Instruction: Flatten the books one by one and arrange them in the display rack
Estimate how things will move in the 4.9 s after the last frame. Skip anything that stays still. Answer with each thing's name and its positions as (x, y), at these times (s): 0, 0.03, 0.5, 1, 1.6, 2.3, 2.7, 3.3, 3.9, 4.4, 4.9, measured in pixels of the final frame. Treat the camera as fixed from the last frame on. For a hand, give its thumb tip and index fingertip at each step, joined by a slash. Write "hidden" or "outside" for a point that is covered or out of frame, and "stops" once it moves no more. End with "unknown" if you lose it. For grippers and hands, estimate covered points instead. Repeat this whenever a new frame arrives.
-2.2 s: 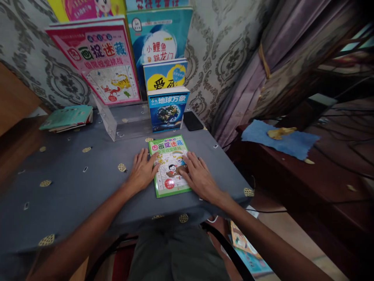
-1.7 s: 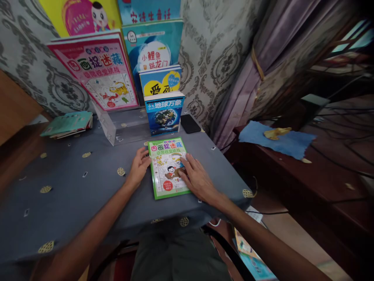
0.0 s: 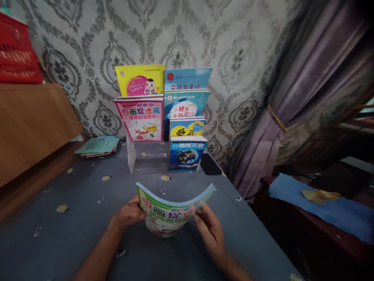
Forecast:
green picture puzzle book: (170, 213) (170, 212) (170, 217) (159, 181) (150, 164) (141, 133) (140, 101) (142, 110) (143, 119) stops
left hand: (144, 220)/(145, 215) (144, 220)/(145, 215) (146, 206)/(150, 211) (139, 187)/(145, 181) (134, 170)/(142, 166) (125, 137)/(129, 129) (123, 112)/(125, 104) (126, 119)/(128, 113) (127, 123)/(128, 118) (128, 122)/(129, 119) (129, 122)/(129, 120)
right hand: (193, 212)/(189, 217) (194, 213)/(190, 217) (191, 212)/(185, 207) (180, 187)/(178, 191) (165, 166)/(164, 166) (156, 131)/(154, 124) (155, 107)/(153, 95) (159, 114)/(156, 106) (160, 116)/(158, 109) (160, 116)/(159, 106) (161, 118)/(160, 105)

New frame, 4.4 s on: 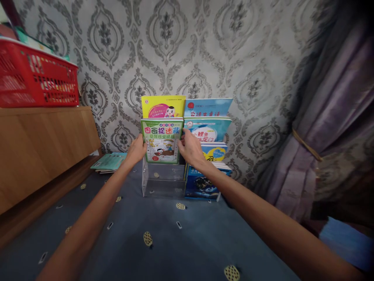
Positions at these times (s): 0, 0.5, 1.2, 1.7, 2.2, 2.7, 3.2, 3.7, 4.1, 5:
left hand: (145, 143)/(147, 140) (147, 142)/(147, 140) (146, 143)/(146, 141) (147, 143)/(147, 141) (146, 135)/(146, 140) (145, 134)/(147, 139) (145, 136)/(147, 140) (135, 158)/(137, 156) (117, 179)/(114, 171) (113, 176)/(116, 170)
right hand: (178, 140)/(178, 130) (180, 142)/(179, 130) (174, 144)/(176, 125) (173, 145)/(174, 128) (173, 146)/(174, 129) (173, 147)/(172, 130) (173, 148)/(172, 130) (164, 215)/(153, 208) (168, 237)/(158, 235) (168, 236)/(159, 237)

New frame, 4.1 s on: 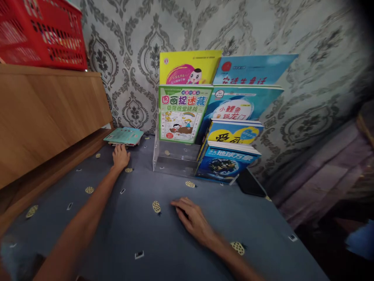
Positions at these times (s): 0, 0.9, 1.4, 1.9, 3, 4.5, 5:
Journey to the West book with teal back cover: (124, 136) (124, 137) (122, 157) (124, 173) (135, 189) (209, 226) (221, 244)
left hand: (129, 152)/(126, 145) (125, 149)/(128, 144) (119, 173)/(126, 166) (114, 171)/(117, 164) (121, 175)/(120, 170) (178, 195)/(181, 189) (200, 198)/(212, 197)
right hand: (177, 209)/(168, 206) (177, 208)/(169, 207) (177, 209)/(168, 209) (177, 210)/(168, 209) (181, 208)/(172, 206) (204, 213)/(199, 200) (227, 250)/(226, 230)

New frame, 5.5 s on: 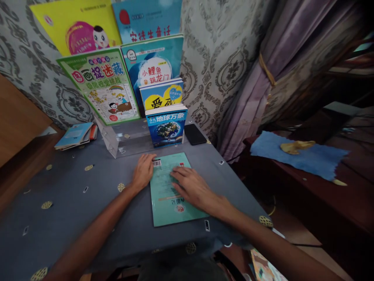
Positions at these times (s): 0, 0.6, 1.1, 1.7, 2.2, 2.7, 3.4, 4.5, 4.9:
left hand: (152, 161)/(159, 156) (148, 163)/(155, 157) (169, 168)/(170, 161) (188, 175)/(190, 167) (193, 188)/(198, 181) (199, 218)/(210, 211) (201, 225)/(211, 212) (168, 253)/(179, 218) (150, 186)/(156, 173)
right hand: (173, 183)/(169, 177) (164, 171)/(161, 162) (184, 153)/(176, 152) (184, 152)/(177, 151) (183, 154)/(177, 153) (183, 154)/(177, 153) (181, 161)/(176, 156) (179, 171)/(174, 164) (157, 222)/(150, 208)

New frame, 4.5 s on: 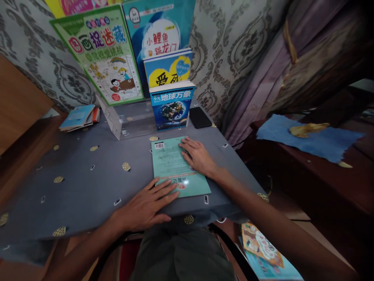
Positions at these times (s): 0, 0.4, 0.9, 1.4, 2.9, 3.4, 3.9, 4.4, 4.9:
Journey to the West book with teal back cover: (178, 166) (178, 166) (178, 166) (184, 186) (170, 134) (171, 153) (173, 156) stops
left hand: (170, 219)/(181, 192) (154, 165)/(160, 153) (156, 151)/(160, 143) (157, 165)/(162, 156) (154, 143)/(161, 138) (149, 142)/(150, 140) (153, 153)/(151, 142) (153, 144)/(154, 136) (151, 144)/(153, 135)
right hand: (183, 152)/(178, 146) (160, 195)/(154, 184) (158, 201)/(151, 191) (169, 223)/(154, 216) (190, 131)/(187, 133) (184, 141)/(186, 149) unknown

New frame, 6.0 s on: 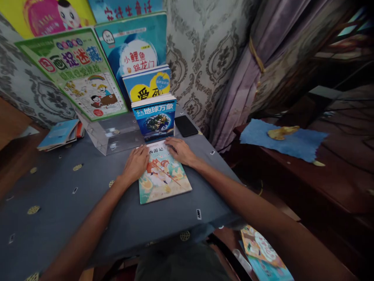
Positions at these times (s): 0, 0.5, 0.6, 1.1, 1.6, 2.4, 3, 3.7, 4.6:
Journey to the West book with teal back cover: (162, 172) (162, 172) (162, 172) (162, 172) (162, 172) (161, 180) (156, 185) (160, 186) (158, 180)
left hand: (147, 156)/(151, 149) (163, 159)/(166, 152) (169, 165)/(174, 158) (180, 196)/(192, 191) (164, 153)/(163, 146) (162, 138)/(160, 150) (153, 143)/(150, 150) (133, 156)/(147, 159) (164, 157)/(159, 148)
right hand: (168, 148)/(162, 144) (170, 147)/(162, 143) (170, 147)/(162, 143) (170, 147)/(162, 144) (175, 143)/(170, 137) (164, 147)/(169, 151) (159, 150)/(162, 152) (158, 149)/(162, 155) (164, 143)/(165, 149)

